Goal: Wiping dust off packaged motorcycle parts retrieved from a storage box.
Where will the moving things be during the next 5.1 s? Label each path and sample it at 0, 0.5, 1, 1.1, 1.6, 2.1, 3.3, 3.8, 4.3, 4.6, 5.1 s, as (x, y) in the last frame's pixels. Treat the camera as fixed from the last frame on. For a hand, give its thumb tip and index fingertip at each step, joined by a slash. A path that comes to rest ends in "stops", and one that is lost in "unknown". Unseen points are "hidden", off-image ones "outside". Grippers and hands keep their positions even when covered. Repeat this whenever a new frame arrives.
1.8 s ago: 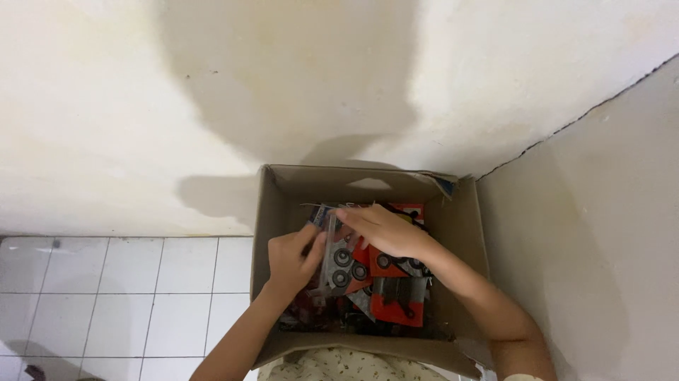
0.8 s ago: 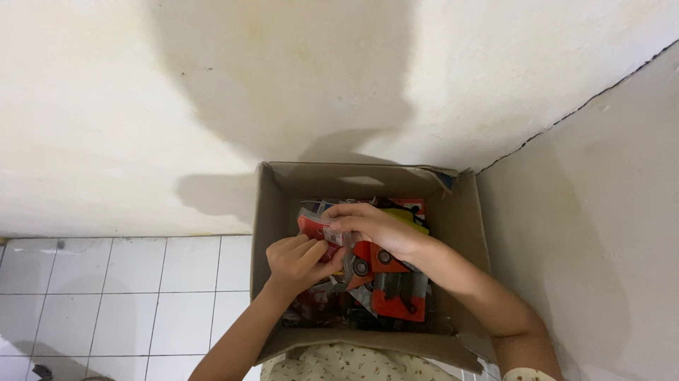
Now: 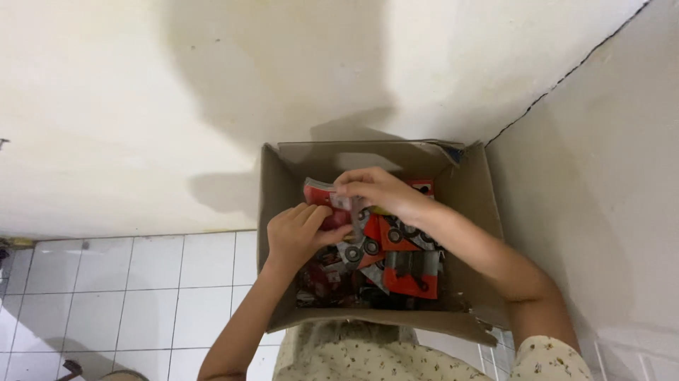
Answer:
clear blister pack of red rollers: (333, 208) (366, 195) (377, 307) (381, 373) outside outside outside hidden hidden hidden hidden
yellow cloth with black trim: (380, 208) (380, 208) (380, 208) (380, 208) (380, 208) (380, 208) (380, 208) (380, 208) (380, 208) (380, 208) (425, 225)
left hand: (343, 221)/(324, 218) (359, 286)/(357, 286) (360, 335)/(352, 327) (348, 366)/(345, 361) outside outside outside outside (381, 340)/(389, 334) (407, 306)/(415, 315) (387, 277)/(378, 285)
right hand: (335, 186)/(333, 193) (387, 165)/(373, 162) (432, 311)/(421, 307) outside/(431, 378) outside outside outside outside (555, 375)/outside (500, 228)/(487, 224) (446, 237)/(439, 222)

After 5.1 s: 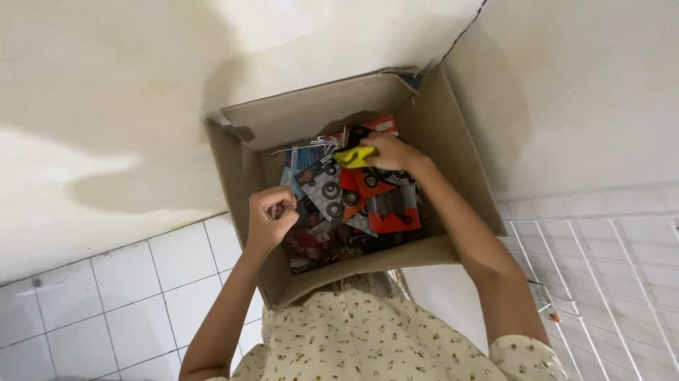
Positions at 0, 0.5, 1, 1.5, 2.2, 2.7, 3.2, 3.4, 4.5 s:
yellow cloth with black trim: (355, 157) (379, 133) (366, 160) (346, 179) (327, 180) (321, 196) (319, 166) (318, 165) (308, 161)
left hand: (293, 210)/(284, 220) (284, 189)/(280, 202) (316, 195)/(310, 169) (321, 197)/(310, 191) (313, 189)/(306, 175) (286, 173)/(283, 171) (324, 194)/(278, 151) (310, 186)/(290, 153) (310, 185)/(295, 180)
right hand: (365, 161)/(359, 150) (386, 129)/(376, 119) (385, 145)/(366, 135) (356, 152)/(348, 126) (358, 167)/(362, 161) (358, 195)/(343, 166) (362, 163)/(365, 130) (357, 183)/(349, 138) (340, 182)/(342, 134)

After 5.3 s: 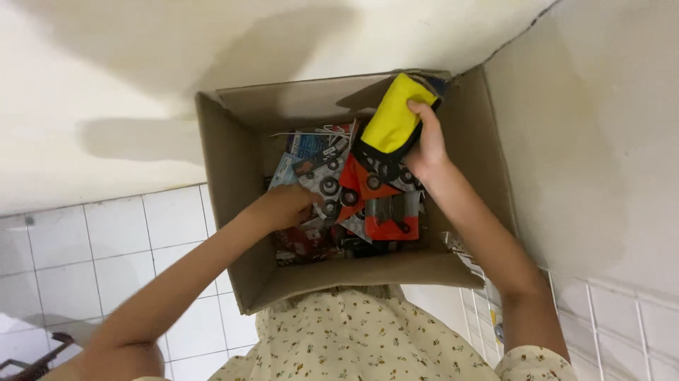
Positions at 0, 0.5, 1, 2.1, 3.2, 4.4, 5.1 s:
yellow cloth with black trim: (397, 120) (401, 115) (385, 162) (345, 212) (334, 208) (326, 223) (341, 203)
clear parts pack with red header: (304, 237) (305, 239) (283, 157) (275, 213) (270, 183) (267, 183) (259, 193)
left hand: (308, 211)/(311, 202) (289, 231)/(292, 222) (291, 191)/(294, 169) (282, 180)/(300, 195) (253, 168)/(278, 165) (265, 173)/(280, 173) (262, 171)/(281, 177)
right hand: (407, 89)/(406, 100) (414, 88)/(409, 95) (365, 144)/(388, 129) (336, 210)/(334, 189) (335, 213)/(325, 193) (339, 226)/(321, 205) (335, 190)/(339, 178)

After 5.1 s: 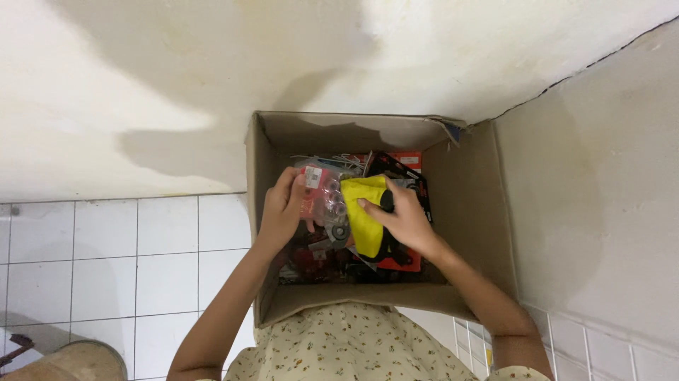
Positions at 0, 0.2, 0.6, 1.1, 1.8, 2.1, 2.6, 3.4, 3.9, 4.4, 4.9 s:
yellow cloth with black trim: (367, 215) (367, 218) (374, 210) (359, 222) (348, 215) (361, 185) (340, 193) (335, 199) (329, 219) (349, 186) (354, 193)
clear parts pack with red header: (321, 194) (327, 204) (331, 198) (329, 178) (300, 169) (308, 180) (319, 208) (322, 217) (338, 193) (321, 202) (322, 204)
left hand: (300, 176)/(315, 184) (313, 182)/(324, 189) (315, 182)/(327, 184) (328, 174)/(323, 156) (267, 149)/(303, 149) (273, 143)/(308, 151) (292, 152)/(319, 166) (317, 159)/(318, 171) (323, 151)/(322, 164) (303, 156)/(318, 163) (317, 151)/(334, 168)
right hand: (363, 202)/(366, 191) (361, 205)/(365, 194) (362, 197)/(370, 176) (355, 221)/(361, 198) (357, 216)/(339, 204) (366, 191)/(356, 158) (342, 201)/(317, 172) (352, 203)/(334, 184) (347, 221)/(329, 194) (355, 190)/(346, 171) (361, 194)/(350, 180)

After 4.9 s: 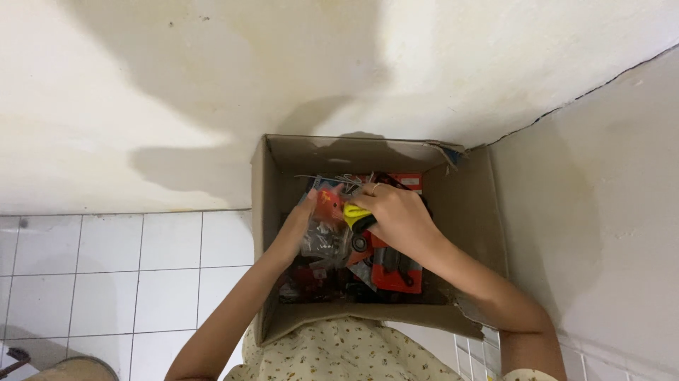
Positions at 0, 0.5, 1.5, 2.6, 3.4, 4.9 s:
yellow cloth with black trim: (358, 216) (353, 230) (336, 250) (357, 235) (371, 221) (361, 213)
clear parts pack with red header: (327, 225) (329, 226) (346, 212) (341, 208) (336, 202) (342, 235)
left hand: (324, 176)/(338, 190) (329, 180)/(333, 188) (338, 181)/(343, 190) (322, 176)/(325, 180) (313, 171)/(326, 171) (333, 194)/(339, 198)
right hand: (364, 217)/(354, 203) (366, 230)/(345, 216) (358, 247)/(331, 233) (364, 235)/(352, 226) (376, 225)/(365, 211) (373, 216)/(363, 192)

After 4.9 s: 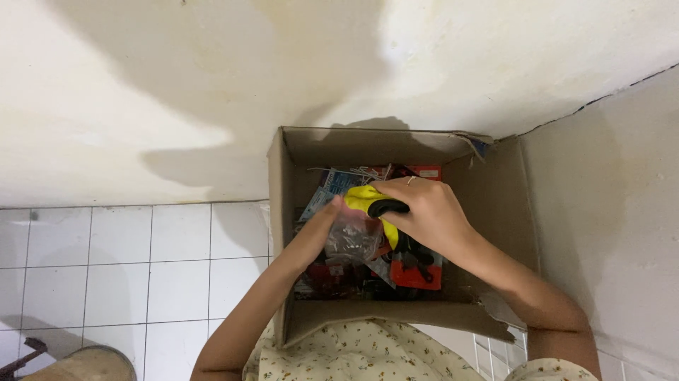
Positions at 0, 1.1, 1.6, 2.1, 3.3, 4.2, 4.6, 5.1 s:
yellow cloth with black trim: (373, 206) (360, 214) (365, 223) (350, 236) (348, 253) (361, 209) (351, 197) (358, 192)
clear parts pack with red header: (353, 230) (351, 211) (344, 207) (346, 210) (355, 210) (340, 208) stops
left hand: (345, 187)/(349, 191) (335, 177)/(344, 194) (326, 172)/(330, 181) (329, 169)/(333, 182) (340, 183)/(349, 188) (338, 188)/(346, 179) (324, 166)/(335, 172) (314, 163)/(348, 166)
right hand: (386, 210)/(376, 185) (364, 218)/(346, 215) (379, 222)/(355, 231) (366, 233)/(341, 236) (375, 255)/(346, 242) (360, 229)/(369, 178) (373, 210)/(351, 179) (380, 198)/(349, 185)

